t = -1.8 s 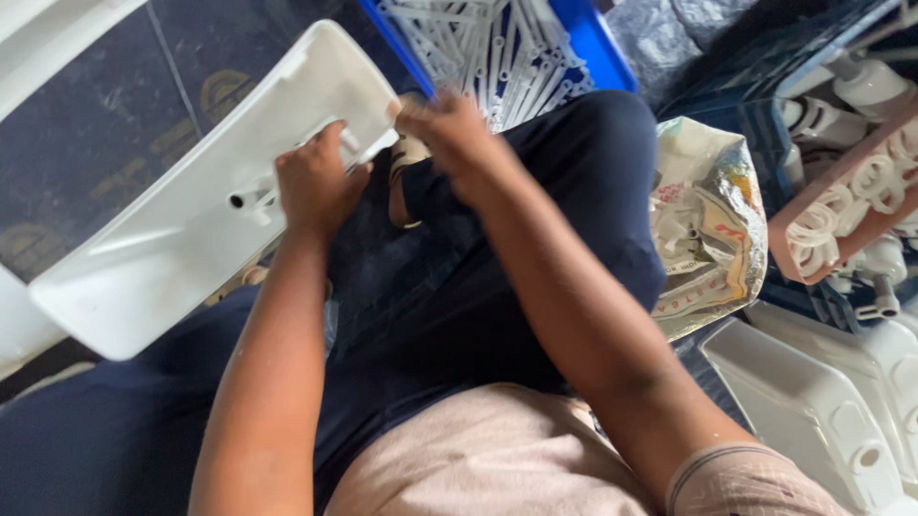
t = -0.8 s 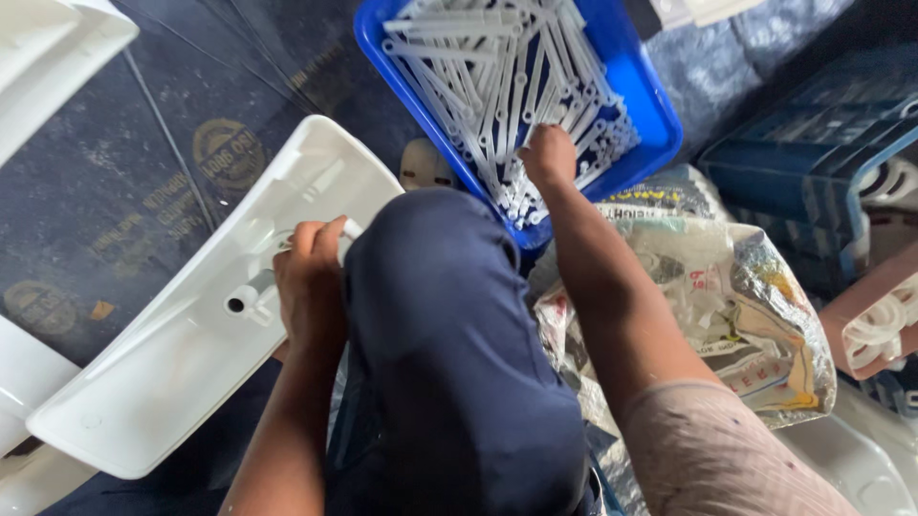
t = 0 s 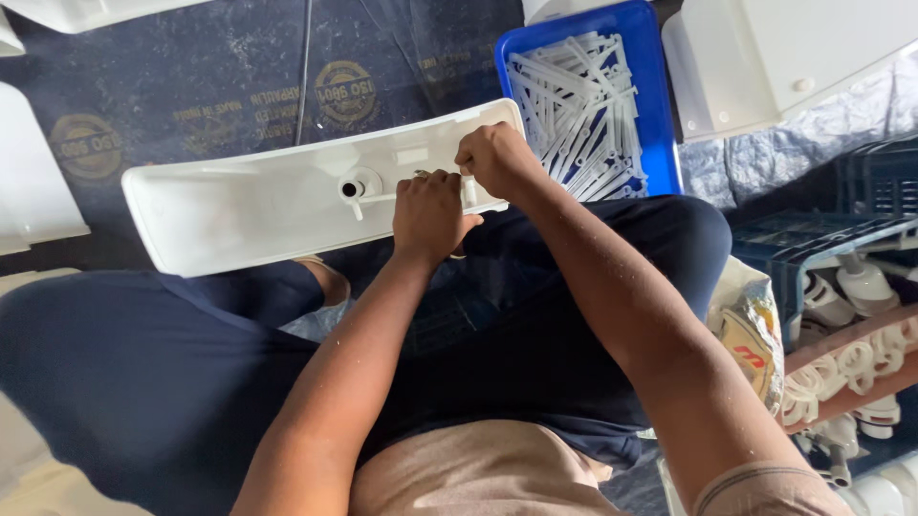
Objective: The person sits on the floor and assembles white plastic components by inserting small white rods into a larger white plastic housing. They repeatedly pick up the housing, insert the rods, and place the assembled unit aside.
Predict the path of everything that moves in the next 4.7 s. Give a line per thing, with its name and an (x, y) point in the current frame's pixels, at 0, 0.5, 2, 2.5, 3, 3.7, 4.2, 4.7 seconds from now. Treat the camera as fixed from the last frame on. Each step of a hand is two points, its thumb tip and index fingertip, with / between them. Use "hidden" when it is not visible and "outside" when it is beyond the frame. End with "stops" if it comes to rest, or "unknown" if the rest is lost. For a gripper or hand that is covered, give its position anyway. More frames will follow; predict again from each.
white plastic cistern tank: (318, 189) (326, 193) (329, 195) (332, 188) (338, 193) (324, 195) (325, 204) (306, 203)
left hand: (479, 224)/(456, 192) (483, 221)/(458, 185) (475, 220)/(461, 184) (477, 219)/(462, 183) (454, 192)/(459, 184) (461, 210)/(462, 185) (453, 203)/(456, 198) (446, 210)/(451, 199)
right hand: (466, 168)/(464, 165) (478, 168)/(467, 170) (472, 165)/(484, 169) (491, 197)/(471, 159) (484, 201)/(479, 181) (479, 216)/(481, 185) (475, 214)/(476, 192) (471, 234)/(470, 186)

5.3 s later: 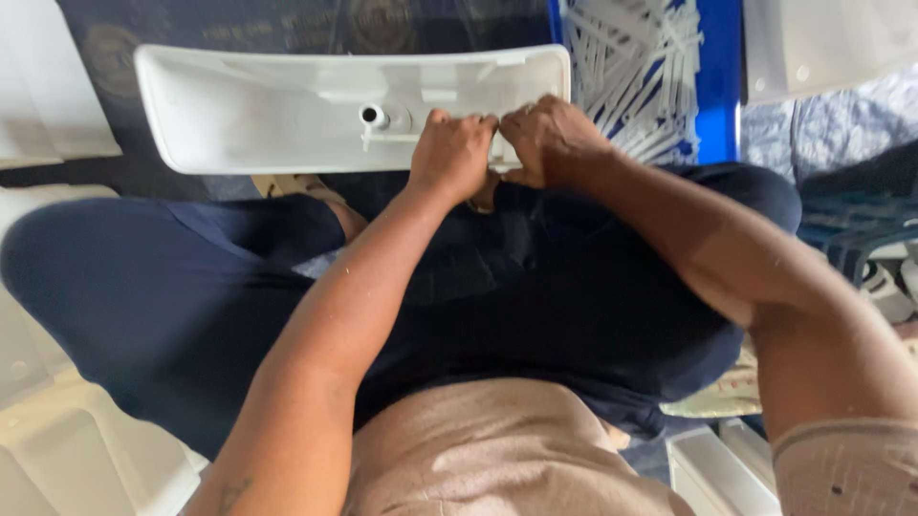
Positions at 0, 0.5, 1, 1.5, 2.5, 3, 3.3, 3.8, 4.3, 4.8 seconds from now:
white plastic cistern tank: (351, 112) (341, 125) (336, 83) (341, 40) (288, 53) (289, 44) stops
white plastic cistern tank: outside outside outside outside outside outside outside outside (665, 79) (430, 143)
left hand: (482, 154)/(487, 134) (484, 162)/(483, 135) (394, 135)/(392, 116) (321, 117)/(312, 121) (259, 135)/(276, 137) (340, 210)/(339, 230) (367, 222)/(355, 228) (585, 194)/(530, 105) (536, 360)/(508, 245) (365, 201)/(347, 150)
right hand: (502, 180)/(507, 129) (506, 174)/(510, 129) (498, 130)/(506, 105) (511, 1)/outside (760, 35)/(783, 11) outside outside outside (572, 220)/(595, 196) (531, 199)/(507, 170)

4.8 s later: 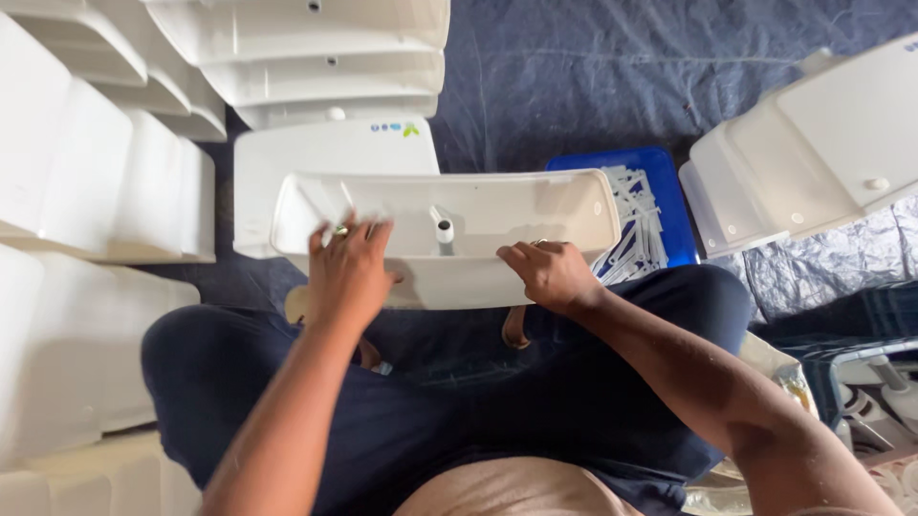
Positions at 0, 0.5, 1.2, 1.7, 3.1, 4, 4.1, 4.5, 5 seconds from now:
white plastic cistern tank: (445, 232) (431, 238) (423, 236) (400, 231) (403, 217) (414, 216) (415, 217) (417, 217) (425, 227)
white plastic lever rod: hidden hidden hidden hidden (765, 345) hidden hidden hidden (787, 367)
left hand: (395, 272)/(384, 233) (383, 284)/(384, 290) (393, 276)/(402, 278) (432, 271)/(446, 265) (438, 279)/(454, 263) (440, 272)/(441, 262) (442, 274)/(443, 263) (451, 275)/(458, 261) (459, 278)/(448, 249)
right hand: (526, 269)/(505, 245) (509, 286)/(498, 268) (503, 276)/(482, 265) (679, 210)/(688, 194) (723, 342)/(715, 352) (666, 487)/(654, 474) (683, 453)/(673, 432) (656, 416)/(664, 410) (773, 378)/(794, 380)

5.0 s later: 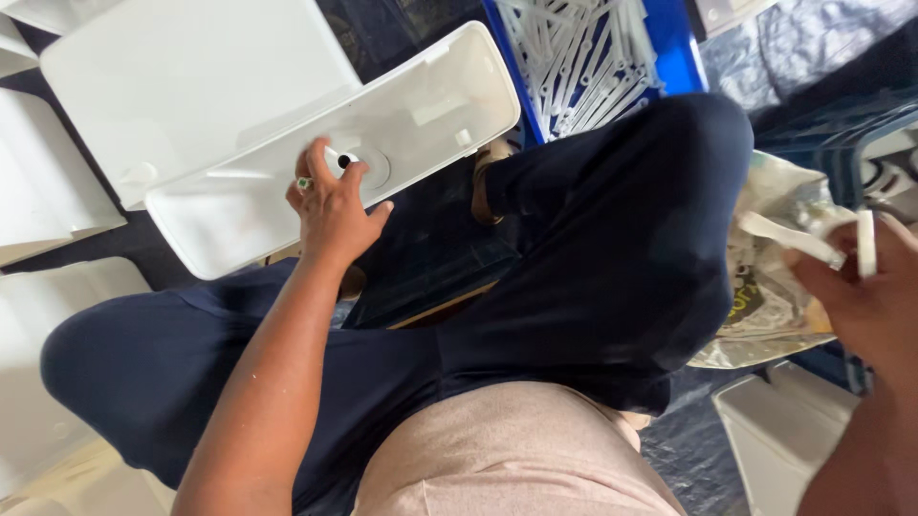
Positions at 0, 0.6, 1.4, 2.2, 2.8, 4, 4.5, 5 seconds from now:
white plastic cistern tank: (337, 155) (322, 169) (359, 150) (356, 144) (333, 154) (298, 164) (320, 170) (323, 171)
white plastic lever rod: (792, 238) (460, 201) (452, 185) (448, 203) (472, 202) (435, 195) (439, 136) hidden
small white plastic flush handle: (865, 244) (643, 197) (464, 159) (462, 168) (489, 161) (458, 156) hidden hidden
left hand: (387, 211)/(364, 179) (371, 214)/(356, 180) (366, 212)/(350, 171) (356, 210)/(338, 157) (382, 205)/(365, 157) (361, 203)/(347, 154) (370, 223)/(336, 155) (374, 234)/(333, 158)
right hand: (773, 255)/(801, 252) (472, 227)/(478, 211) (464, 220)/(463, 219) (484, 201)/(472, 188) (512, 193)/(501, 185) (479, 185)/(469, 155) (447, 166)/(467, 137) (400, 177)/(408, 171)

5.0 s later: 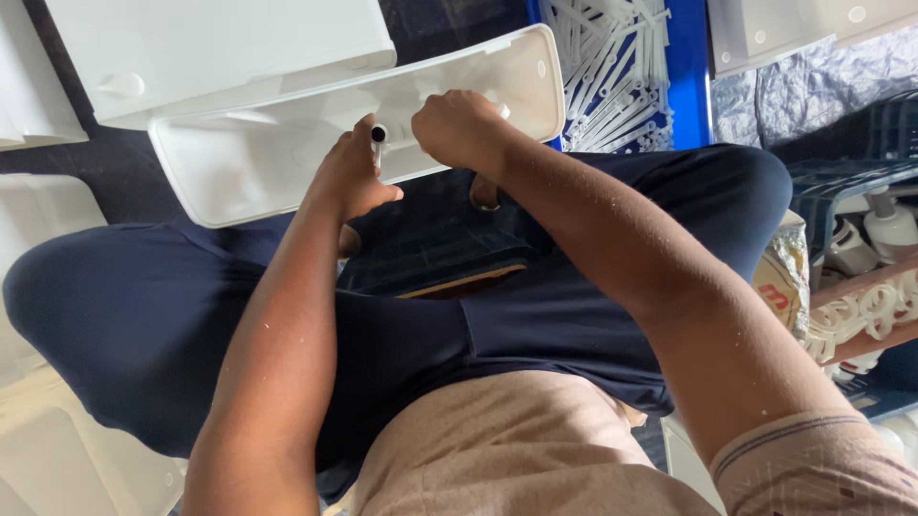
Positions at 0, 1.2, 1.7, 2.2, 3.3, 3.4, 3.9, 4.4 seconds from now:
white plastic cistern tank: (359, 126) (365, 135) (364, 132) (365, 130) (377, 134) (380, 131) (382, 127) (388, 125)
white plastic lever rod: hidden (452, 141) (473, 132) (493, 137) (471, 141) (475, 140) stops
left hand: (399, 197)/(369, 115) (425, 153)/(423, 150) (437, 150)/(427, 148) (523, 170)/(506, 118) stops
right hand: (433, 145)/(441, 142) (480, 143)/(470, 123) (521, 136)/(501, 120) (520, 136)/(513, 119) (549, 154)/(534, 147) (555, 147)/(534, 152) (538, 133)/(528, 143) (537, 138)/(528, 142)

